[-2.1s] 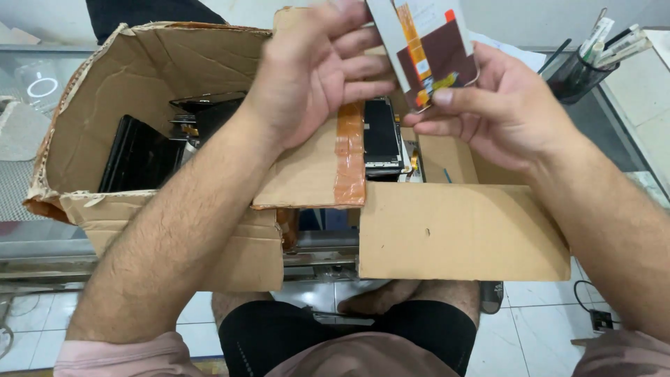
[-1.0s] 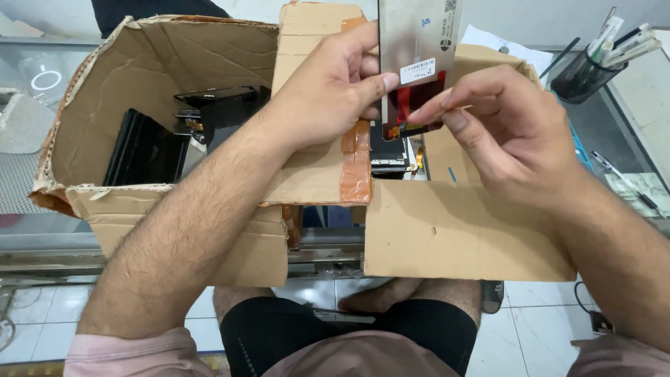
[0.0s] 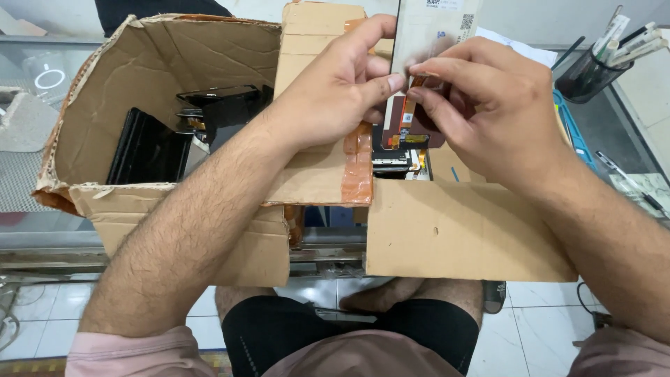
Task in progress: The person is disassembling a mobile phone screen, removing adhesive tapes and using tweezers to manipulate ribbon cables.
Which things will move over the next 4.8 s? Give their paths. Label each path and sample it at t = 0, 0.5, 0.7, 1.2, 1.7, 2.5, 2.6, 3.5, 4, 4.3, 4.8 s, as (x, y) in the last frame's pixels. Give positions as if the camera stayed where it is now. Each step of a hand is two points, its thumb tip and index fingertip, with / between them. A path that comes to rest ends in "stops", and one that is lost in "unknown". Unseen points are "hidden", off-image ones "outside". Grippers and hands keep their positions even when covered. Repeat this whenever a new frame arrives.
phone screen with orange ribbon cable: (427, 63) (425, 53) (425, 51) (433, 66) (395, 123) (394, 145) stops
Meetoo phone screen with curved black ribbon cable: hidden hidden hidden hidden hidden hidden hidden hidden (204, 72) (269, 72) (423, 70)
left hand: (408, 78)/(415, 52) (400, 67)/(413, 28) (398, 62)/(414, 21) (396, 44)/(390, 13) (368, 34)/outside (198, 109)/(192, 103) (200, 116)/(196, 124) (249, 116)/(220, 105) (178, 13)/(176, 1) unknown
right hand: (415, 85)/(416, 72) (416, 108)/(406, 93) (422, 126)/(411, 113) (458, 70)/(453, 48) (419, 125)/(411, 100) (402, 129)/(407, 122) (403, 128)/(411, 125) (404, 128)/(413, 127) (410, 117)/(417, 117) (407, 105)/(412, 104) (436, 119)/(413, 97)

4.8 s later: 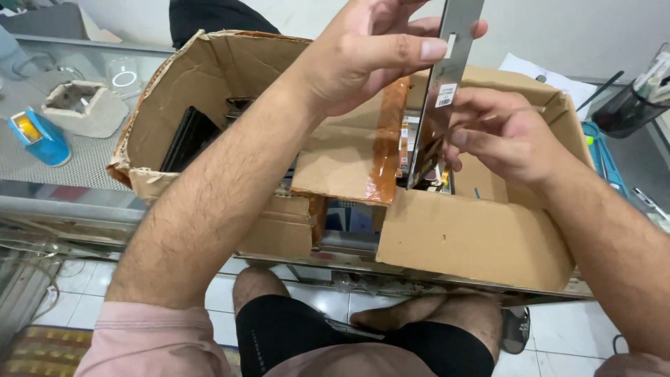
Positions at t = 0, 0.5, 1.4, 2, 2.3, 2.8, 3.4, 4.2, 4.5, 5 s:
Meetoo phone screen with curved black ribbon cable: (443, 89) (449, 63) (436, 65) (437, 67) (435, 65) (435, 69) (433, 71) (431, 73) (434, 72) (439, 68)
left hand: (438, 54)/outside (426, 120)/(429, 128) (415, 118)/(427, 99) (417, 117)/(427, 99) (417, 114)/(427, 95) (415, 113)/(425, 95) (414, 113)/(424, 96) (412, 112)/(421, 95) (413, 116)/(425, 99) (411, 118)/(425, 99)
right hand: (454, 135)/(434, 113) (456, 103)/(452, 96) (447, 121)/(436, 79) (446, 123)/(436, 82) (446, 124)/(436, 83) (457, 112)/(465, 51) (478, 261)/(491, 305) (542, 311)/(519, 311) (483, 87)/(489, 37) (436, 118)/(444, 91)

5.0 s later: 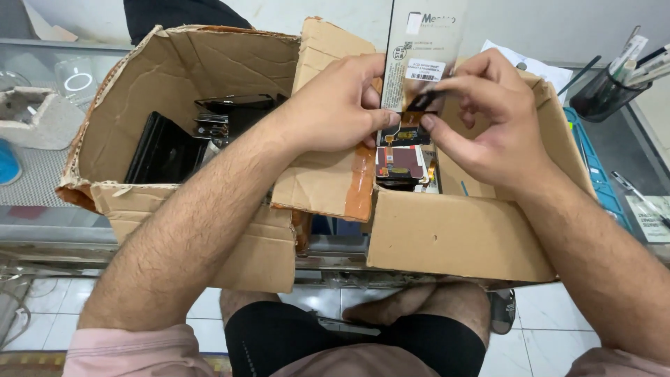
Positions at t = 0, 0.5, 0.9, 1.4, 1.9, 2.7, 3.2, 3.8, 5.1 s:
Meetoo phone screen with curved black ribbon cable: (421, 63) (419, 53) (423, 56) (425, 57) (431, 67) (418, 67) (418, 68) (405, 129) (403, 157)
left hand: (394, 118)/(408, 97) (395, 111)/(413, 85) (397, 112)/(416, 87) (398, 114)/(418, 87) (403, 123)/(418, 101) (400, 111)/(410, 83) (403, 110)/(407, 87) (364, 76)/(353, 75) outside/(374, 372)
right hand: (420, 117)/(428, 88) (416, 136)/(414, 134) (417, 138)/(416, 134) (413, 148)/(419, 135) (426, 106)/(470, 101) (431, 121)/(425, 92) (439, 111)/(431, 95) (422, 143)/(417, 144) (417, 143)/(442, 125)

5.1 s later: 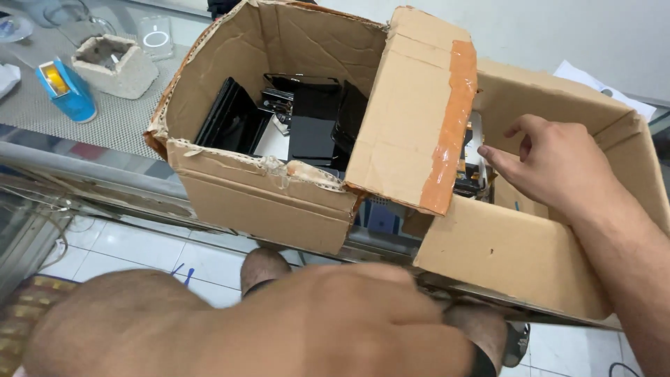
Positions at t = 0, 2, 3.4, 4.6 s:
phone screen marked ORIGINAL: hidden (549, 56) (530, 123) (537, 35)
left hand: outside/(459, 367) outside (527, 53)/(522, 85) (511, 64)/(511, 62)
right hand: (485, 149)/(513, 136) (572, 88)/(527, 86) (589, 83)/(589, 78) (536, 101)/(534, 71)

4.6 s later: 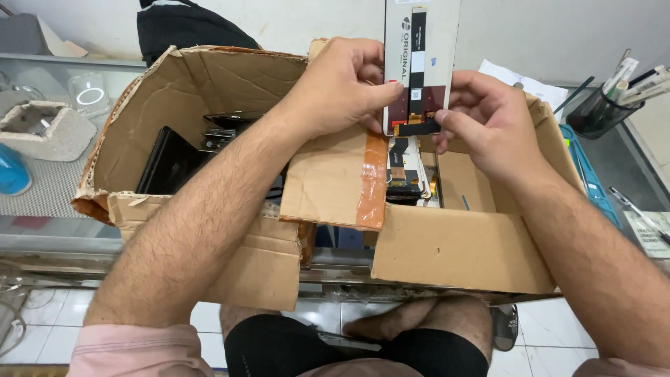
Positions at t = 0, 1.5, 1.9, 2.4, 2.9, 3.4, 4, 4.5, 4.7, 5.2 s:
phone screen marked ORIGINAL: (420, 61) (414, 35) (402, 41) (393, 41) (386, 25) (384, 53) (383, 64) (373, 58) stops
metal tweezers: hidden hidden hidden (586, 171) (586, 171) (582, 160) (641, 89) (448, 177) (446, 184) (449, 189)
left hand: (404, 88)/(403, 87) (395, 50)/(396, 39) (411, 97)/(400, 24) (409, 100)/(400, 32) (402, 99)/(396, 24) (405, 128)/(393, 77) (401, 133)/(407, 119) (393, 129)/(397, 127) (395, 129)/(393, 131) (395, 131)/(400, 130)
right hand: (436, 115)/(429, 89) (434, 102)/(450, 96) (423, 113)/(436, 93) outside/(666, 75) (596, 162)/(600, 155) (574, 172)/(585, 177) (663, 101)/(647, 81) (410, 150)/(408, 143) (411, 158)/(409, 154) (412, 161)/(410, 156)

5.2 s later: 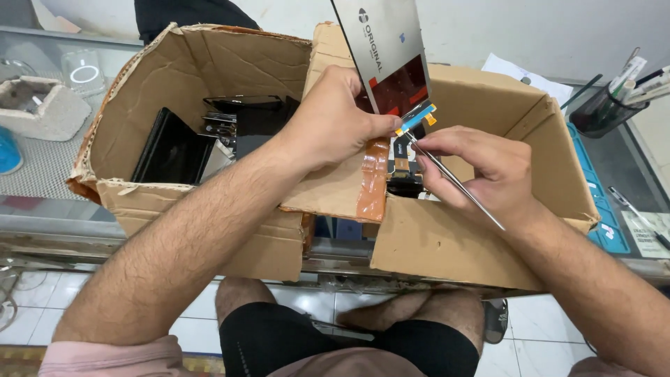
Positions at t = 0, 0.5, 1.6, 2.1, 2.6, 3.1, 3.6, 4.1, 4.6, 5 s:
phone screen marked ORIGINAL: (385, 45) (387, 49) (384, 52) (386, 53) (387, 56) stops

